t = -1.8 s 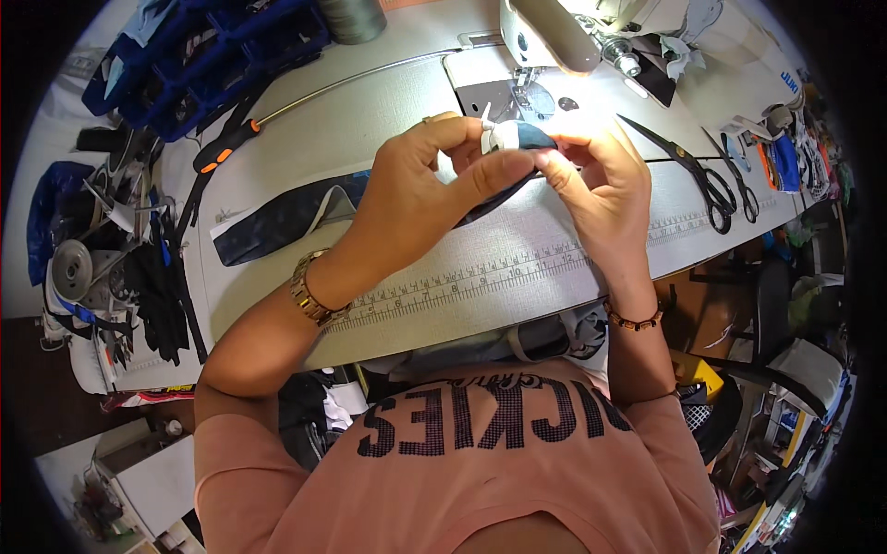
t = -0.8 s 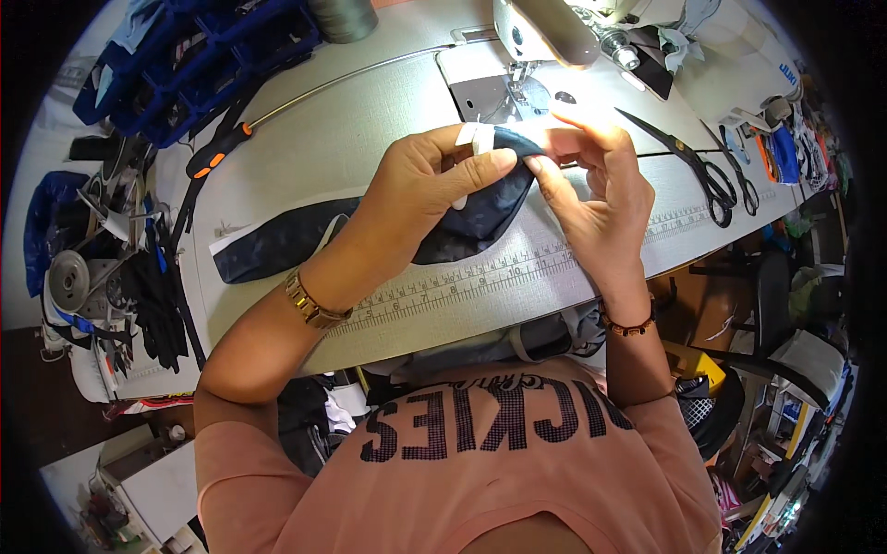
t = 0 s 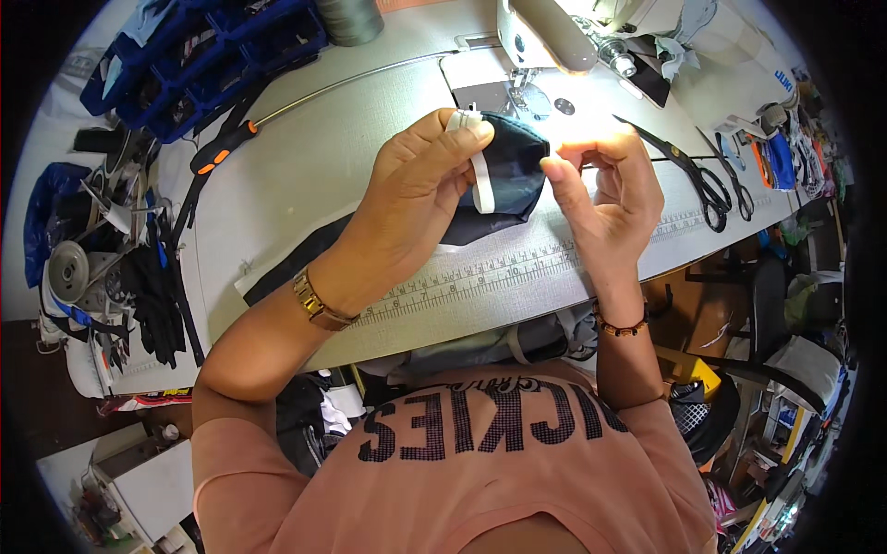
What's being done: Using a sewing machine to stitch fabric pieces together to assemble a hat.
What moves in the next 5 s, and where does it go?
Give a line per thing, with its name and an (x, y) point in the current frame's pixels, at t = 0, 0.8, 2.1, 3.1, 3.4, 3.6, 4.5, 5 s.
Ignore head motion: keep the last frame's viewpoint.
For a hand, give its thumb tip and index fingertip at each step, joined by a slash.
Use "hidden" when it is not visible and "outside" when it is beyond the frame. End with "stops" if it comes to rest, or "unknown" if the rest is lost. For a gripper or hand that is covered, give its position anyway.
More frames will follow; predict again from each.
navy blue fabric hat piece with white trim: (492, 180) (490, 168) (492, 195) (474, 191) (454, 184) (489, 159) (481, 133) (481, 132)
left hand: (482, 123)/(481, 139) (474, 117)/(466, 132) (510, 168)/(514, 133) (492, 141)/(491, 140) (513, 127)/(509, 123) (507, 129)/(502, 120) (499, 113)/(498, 102) (498, 110)/(495, 102)
right hand: (537, 157)/(564, 147) (525, 157)/(545, 141) (530, 176)/(532, 154) (534, 190)/(535, 171) (560, 155)/(540, 137) (548, 158)/(525, 148) (555, 136)/(531, 127) (552, 131)/(524, 119)

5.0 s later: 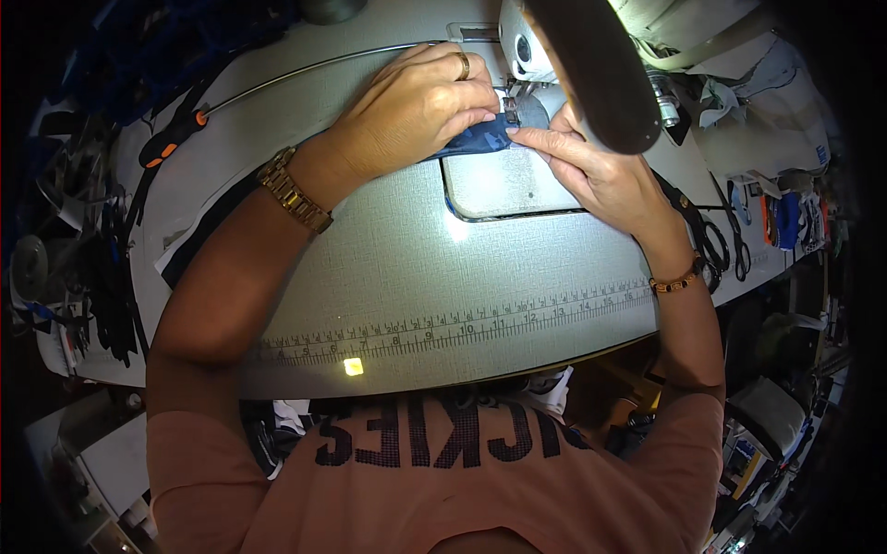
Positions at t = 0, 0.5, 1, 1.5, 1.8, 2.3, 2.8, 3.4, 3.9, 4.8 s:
navy blue fabric hat piece with white trim: (464, 141) (311, 139) (312, 143) (313, 141) (346, 175) (364, 175) (450, 177) (446, 188) (492, 193) (405, 241)
left hand: (489, 118)/(488, 108) (481, 143)/(477, 130) (489, 137)/(488, 115) (486, 146)/(487, 133) (474, 152)/(485, 150) (471, 163)/(494, 153) (483, 160)/(502, 149) (475, 156)/(502, 145) (494, 160)/(508, 137) (487, 141)/(472, 140)
right hand: (550, 151)/(519, 134) (532, 137)/(519, 122) (527, 132)/(524, 120) (531, 144)/(528, 130) (546, 154)/(526, 138) (551, 157)/(525, 143) (560, 149)/(539, 137) (557, 146)/(532, 135) (570, 137)/(554, 126) (535, 132)/(524, 121)

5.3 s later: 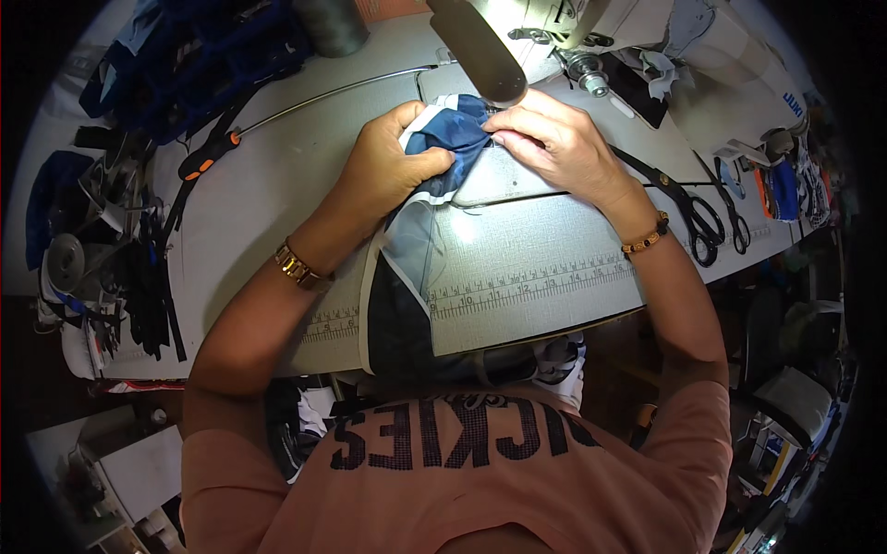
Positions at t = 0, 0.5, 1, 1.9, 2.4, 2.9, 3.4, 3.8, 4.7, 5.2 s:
navy blue fabric hat piece with white trim: (413, 229) (418, 236) (441, 245) (440, 250) (411, 241) (407, 243) (409, 263) (420, 246) (435, 303) (435, 270)
left hand: (450, 155)/(451, 129) (465, 162)/(454, 116) (502, 224)/(487, 154) (498, 214)/(486, 141) (459, 151)/(450, 140) (459, 176)/(449, 128) (498, 180)/(476, 111) (472, 149)/(463, 132) (496, 207)/(507, 191) (492, 177)/(499, 170)
right hand: (502, 136)/(496, 125) (500, 155)/(500, 141) (532, 186)/(513, 171) (542, 163)/(518, 152) (528, 136)/(515, 124) (500, 145)/(493, 130) (502, 151)/(503, 137) (506, 131)/(501, 116) (540, 175)/(521, 165) (543, 159)/(523, 148)

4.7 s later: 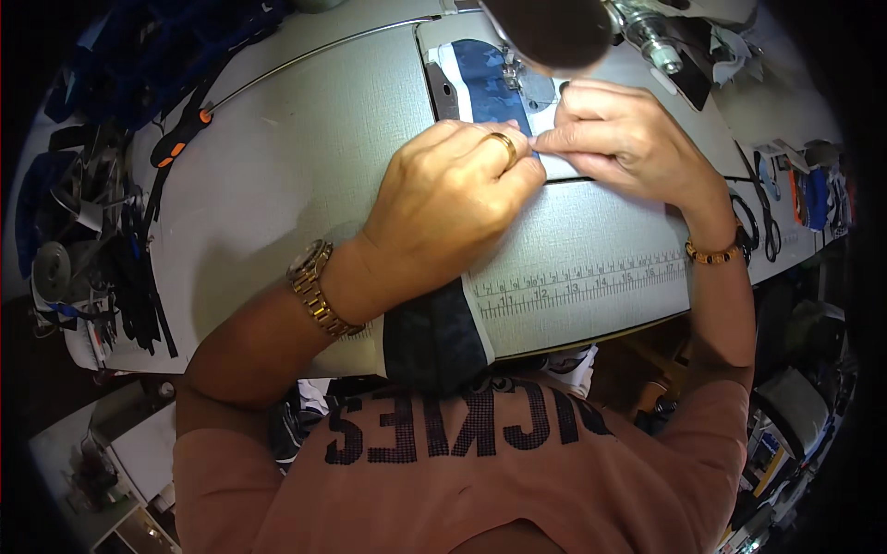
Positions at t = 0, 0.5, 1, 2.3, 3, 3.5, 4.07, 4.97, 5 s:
navy blue fabric hat piece with white trim: (437, 298) (438, 258) (434, 207) (443, 127) (416, 201) (492, 98) (490, 93) (452, 108) (452, 107)
left hand: (511, 186)/(525, 169) (506, 150)/(516, 142) (467, 146)/(448, 127) (485, 130)/(459, 41) (484, 120)/(484, 99) (506, 170)/(517, 159) (493, 141)/(495, 122) (476, 138)/(449, 73) (476, 138)/(450, 71)
right hand: (564, 150)/(542, 137) (568, 131)/(545, 117) (553, 113)/(532, 100) (514, 108)/(514, 94) (512, 102)/(513, 83) (574, 150)/(535, 140) (566, 120)/(522, 108) (525, 113)/(517, 97) (524, 113)/(516, 96)

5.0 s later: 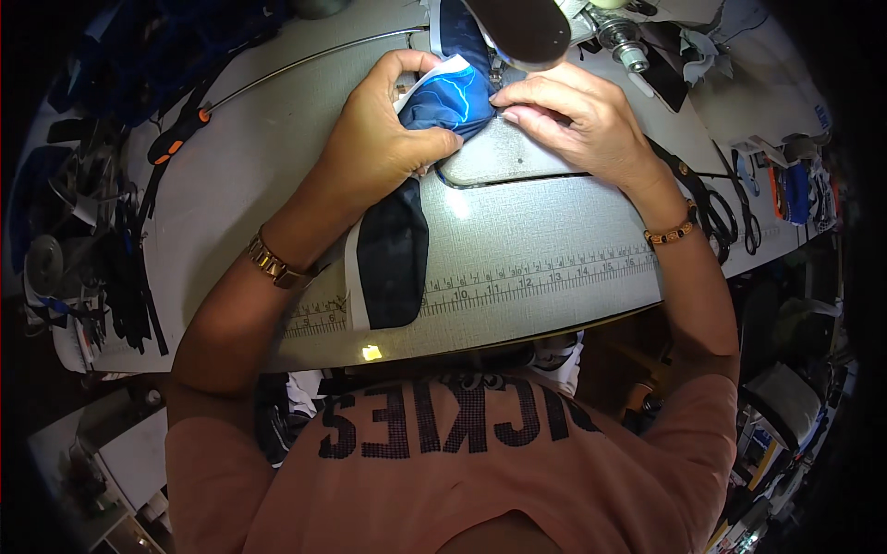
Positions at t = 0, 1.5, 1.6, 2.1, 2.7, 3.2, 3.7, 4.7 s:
navy blue fabric hat piece with white trim: (443, 111) (467, 114) (467, 114) (474, 121) (489, 121) (479, 134) (474, 124) (452, 104)
left hand: (466, 139)/(442, 77) (474, 125)/(478, 105) (473, 124)/(480, 104) (482, 132)/(483, 115) (477, 181)/(502, 140) (473, 146)/(496, 118) (460, 132)/(441, 121) (461, 133)/(456, 83)
right hand: (510, 117)/(503, 101) (501, 108)/(500, 91) (501, 109)/(500, 92) (506, 119)/(508, 104) (557, 169)/(522, 152) (544, 139)/(512, 118) (541, 119)/(515, 103) (506, 114)/(498, 98)

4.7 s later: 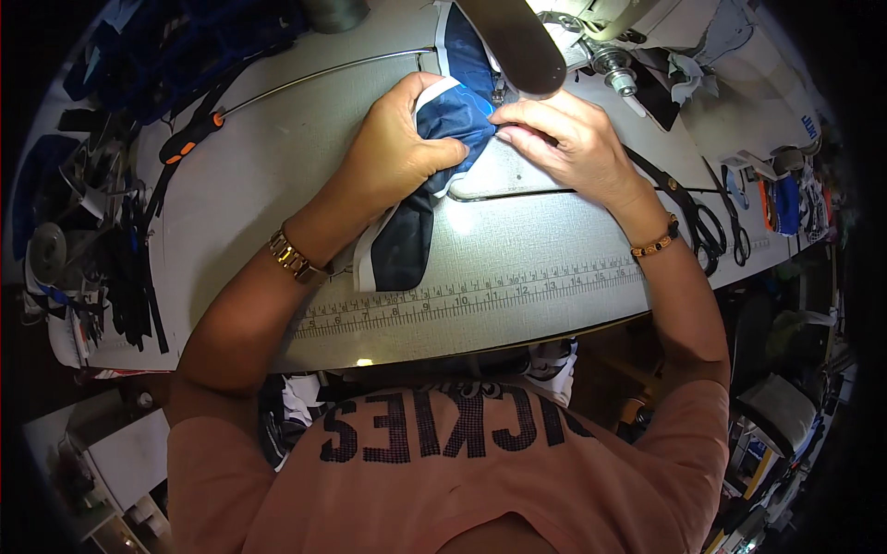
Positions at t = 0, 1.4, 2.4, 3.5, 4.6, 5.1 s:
navy blue fabric hat piece with white trim: (455, 122) (476, 127) (478, 108) (452, 116) (459, 119) (477, 111)
left hand: (462, 150)/(459, 103) (485, 141)/(481, 123) (488, 169)/(484, 129) (477, 146)/(465, 84) (480, 128)/(469, 116) (492, 177)/(500, 171)
right hand: (505, 133)/(498, 117) (506, 127)/(503, 113) (540, 146)/(506, 132) (499, 134)/(498, 118) (505, 122)/(501, 109) (545, 166)/(518, 155)

